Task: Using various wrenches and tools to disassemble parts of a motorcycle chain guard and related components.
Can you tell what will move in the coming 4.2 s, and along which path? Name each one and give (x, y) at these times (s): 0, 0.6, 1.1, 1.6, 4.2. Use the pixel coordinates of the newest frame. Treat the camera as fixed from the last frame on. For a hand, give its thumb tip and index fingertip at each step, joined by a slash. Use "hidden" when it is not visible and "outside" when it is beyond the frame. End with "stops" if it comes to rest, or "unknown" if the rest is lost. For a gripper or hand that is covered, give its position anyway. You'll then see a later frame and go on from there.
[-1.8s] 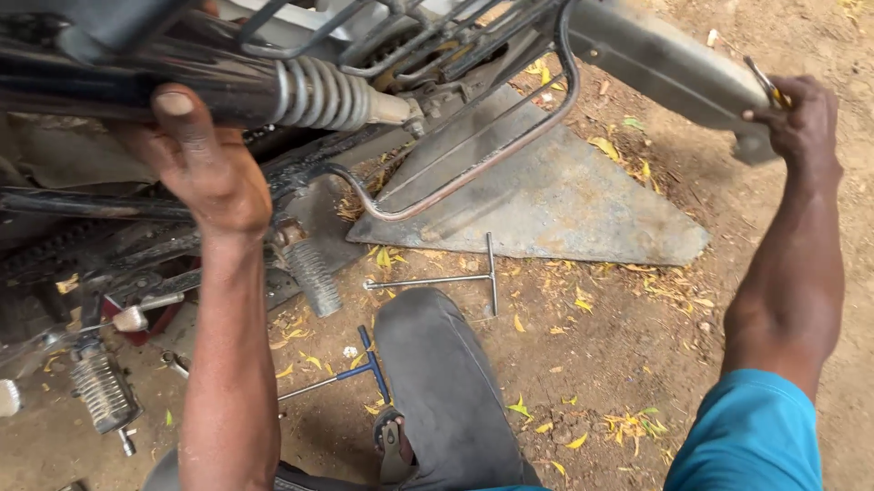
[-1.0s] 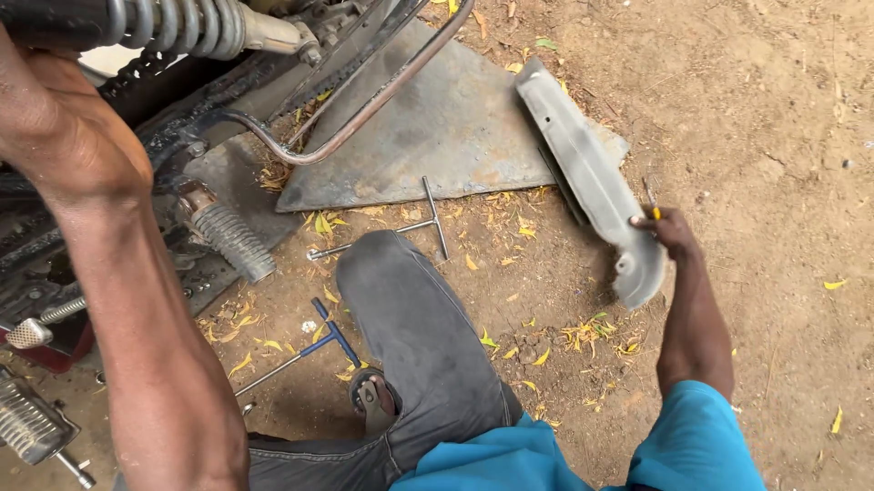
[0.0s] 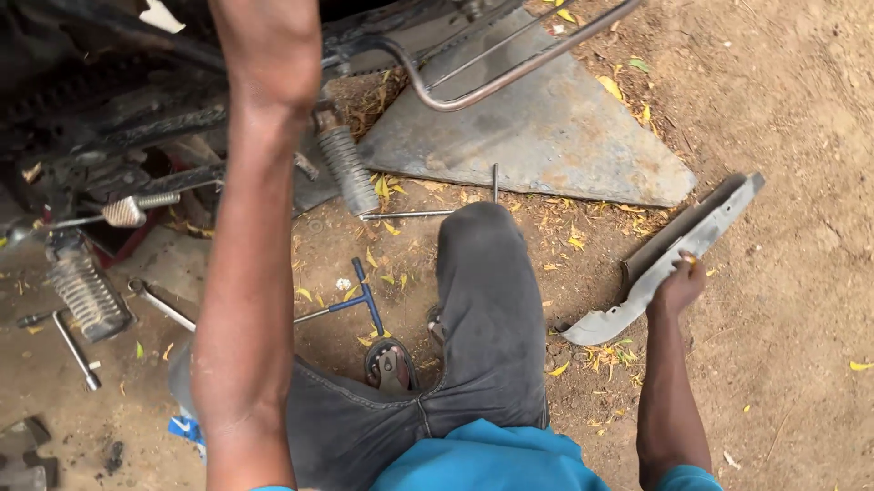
grey metal chain guard: (672, 256) (585, 226) stops
small yellow screwdriver: (688, 256) (444, 220) (413, 209) (412, 178) (436, 136)
long silver T-handle socket wrench: (426, 213) (426, 213) (426, 213) (426, 213) (532, 123)
left hand: outside (158, 171)/(154, 148) (216, 157)/(224, 152) (233, 163)/(226, 151) unknown
right hand: (684, 262)/(680, 250) (459, 211)/(457, 200) (441, 212)/(431, 211) (448, 182)/(437, 181) (579, 165)/(564, 168)

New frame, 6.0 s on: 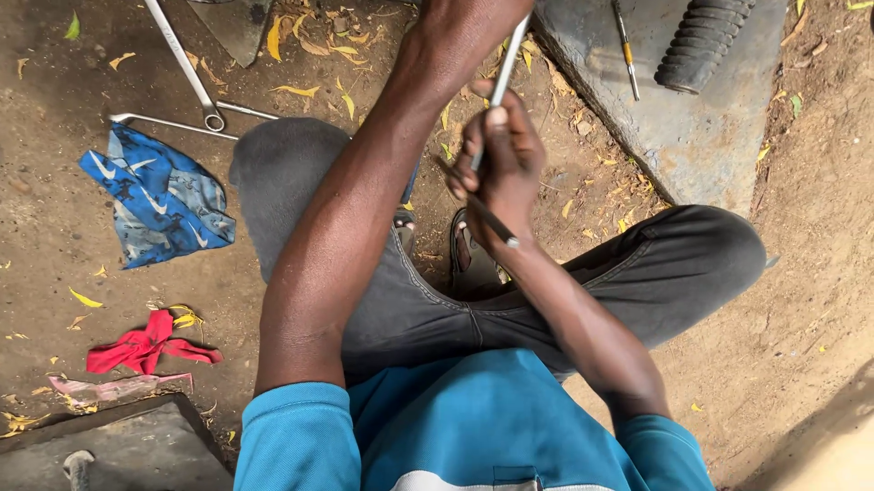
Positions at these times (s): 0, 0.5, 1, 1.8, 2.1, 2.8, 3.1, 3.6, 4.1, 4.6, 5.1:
long silver T-handle socket wrench: (508, 65) (520, 62) (502, 47) outside outside outside (549, 1) (534, 53) (540, 42) (558, 0) (567, 17)
right hand: (500, 112)/(482, 90) (518, 96)/(499, 64) (467, 130)/(455, 109) (425, 166)/(442, 124) (453, 153)/(461, 118) (513, 131)/(504, 113) (512, 146)/(507, 103) (504, 143)/(499, 122) (504, 144)/(500, 126) (509, 145)/(502, 123) (511, 155)/(506, 135)

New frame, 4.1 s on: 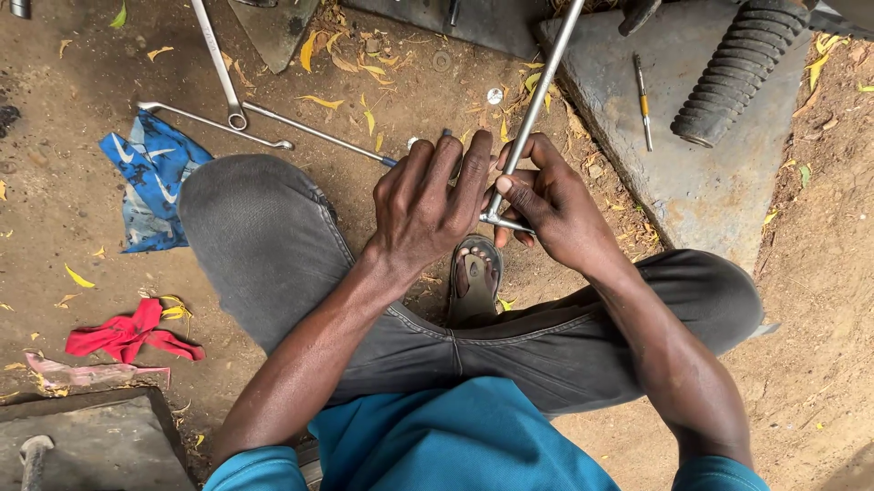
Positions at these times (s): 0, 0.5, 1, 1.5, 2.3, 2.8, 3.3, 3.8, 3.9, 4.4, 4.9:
long silver T-handle socket wrench: (541, 93) (560, 59) (566, 74) (568, 86) (568, 85) (584, 91) (604, 92) (579, 107) (579, 103) (532, 69) (523, 71)
left hand: (482, 166)/(482, 132) (480, 168)/(485, 139) (483, 182)/(490, 149) (480, 188)/(490, 157) (525, 230)/(514, 199) (539, 271)/(540, 247) (608, 336)/(625, 308) (639, 326)/(648, 296) (623, 304)/(627, 287) (381, 102)/(373, 82) (405, 106)/(428, 117)
right hand: (501, 181)/(500, 163) (507, 182)/(502, 161) (507, 191)/(505, 172) (509, 197)/(506, 176) (517, 193)/(507, 183) (539, 197)/(532, 182) (578, 182)/(557, 187) (556, 180)/(529, 185) (538, 181)/(513, 182) (452, 199)/(452, 191) (474, 161)/(459, 151)

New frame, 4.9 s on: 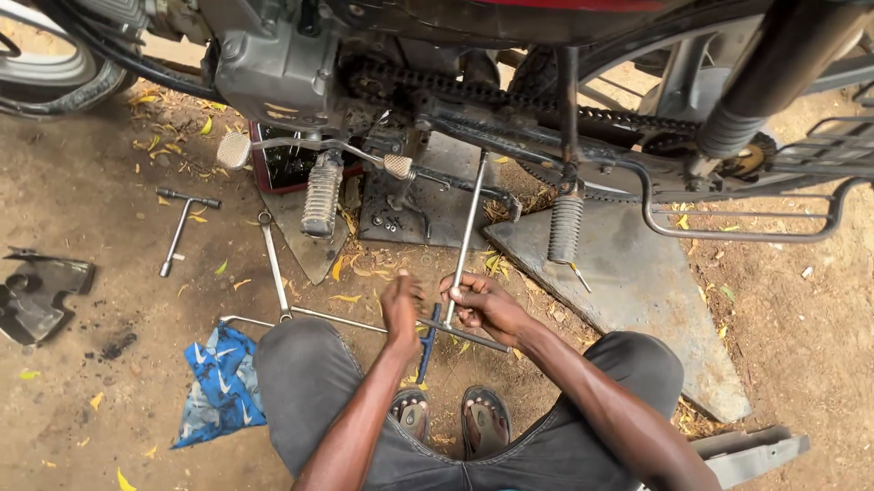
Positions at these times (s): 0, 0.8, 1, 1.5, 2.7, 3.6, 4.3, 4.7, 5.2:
left hand: (405, 277)/(421, 282) (500, 361)/(505, 343) (462, 343)/(478, 321) (471, 331)/(469, 323) (426, 324)/(412, 298) (509, 386)/(511, 344) (443, 333)/(426, 319) (412, 324)/(393, 299) (489, 363)/(490, 335)
right hand: (452, 295)/(442, 292) (455, 284)/(452, 288) (452, 288)/(453, 292) (460, 291)/(451, 290) (453, 273)/(450, 276) (456, 265)/(454, 269) (449, 272)/(438, 267) (449, 273)/(442, 270) (452, 266)/(448, 272)

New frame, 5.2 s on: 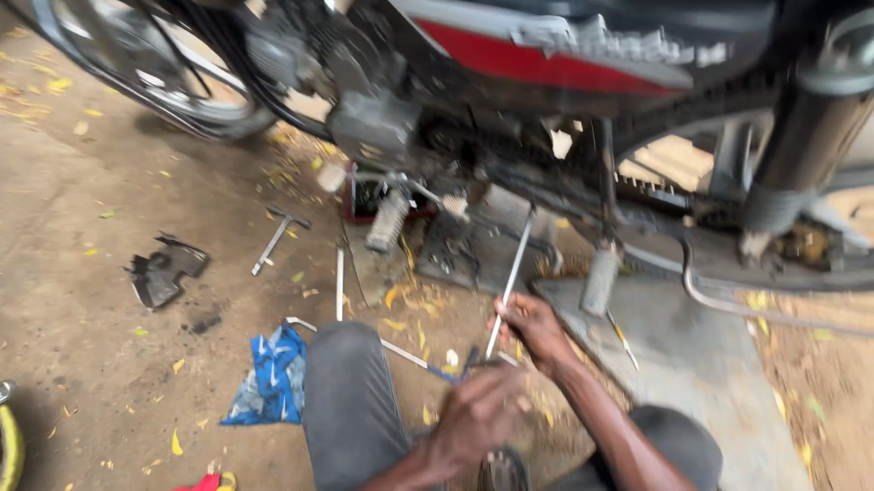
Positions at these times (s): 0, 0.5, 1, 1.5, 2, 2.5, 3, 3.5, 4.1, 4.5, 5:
long silver T-handle socket wrench: (511, 284) (513, 273) (504, 275) (499, 284) (493, 285) (491, 285) (482, 283) (488, 287) (498, 296) (486, 317) (413, 278)
left hand: (515, 399)/(520, 373) (525, 418)/(532, 385) (509, 432)/(523, 405) (499, 425)/(510, 382) (487, 429)/(491, 378) (474, 404)/(463, 360) (502, 384)/(508, 363) (526, 450)/(537, 402) (499, 233)/(502, 220) (491, 269)/(479, 274) (421, 251)/(431, 233)
right hand: (496, 305)/(492, 311) (498, 299)/(493, 301) (497, 296)/(493, 298) (499, 296)/(495, 302) (497, 294)/(494, 298) (504, 290)/(498, 294) (502, 305)/(499, 292) (496, 300)/(496, 288) (486, 331)/(487, 326) (482, 362)/(483, 359) (502, 269)/(494, 263)

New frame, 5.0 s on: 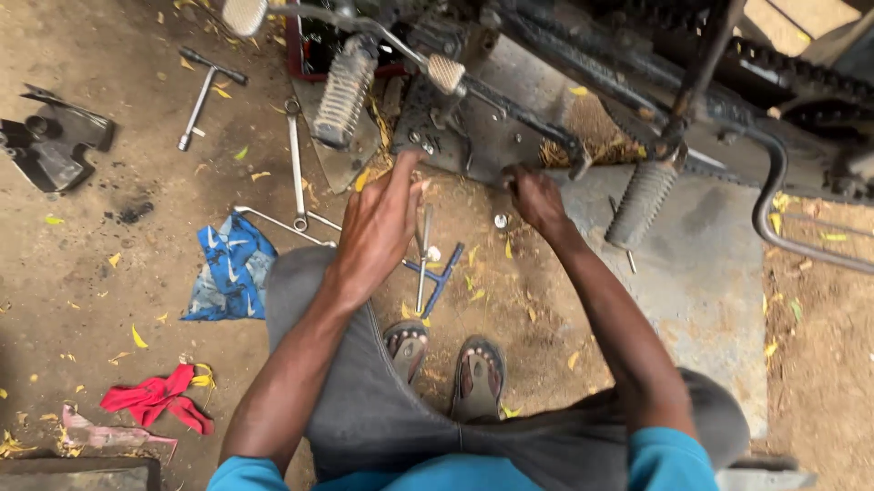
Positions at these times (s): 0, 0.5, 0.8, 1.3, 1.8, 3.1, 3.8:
long silver T-handle socket wrench: (421, 245) (421, 245) (421, 245) (421, 245) (421, 245) (738, 294) (752, 300)
left hand: (412, 186)/(427, 159) (407, 181)/(404, 155) (404, 172)/(399, 145) (404, 174)/(395, 146) (432, 155)/(437, 137) (750, 220)/(755, 207) (732, 255)/(734, 245)
right hand: (513, 183)/(504, 174) (525, 157)/(519, 141) (508, 153)/(506, 151) (462, 164)/(454, 140) (472, 253)/(466, 221) (671, 362)/(671, 347) (709, 369)/(686, 351)

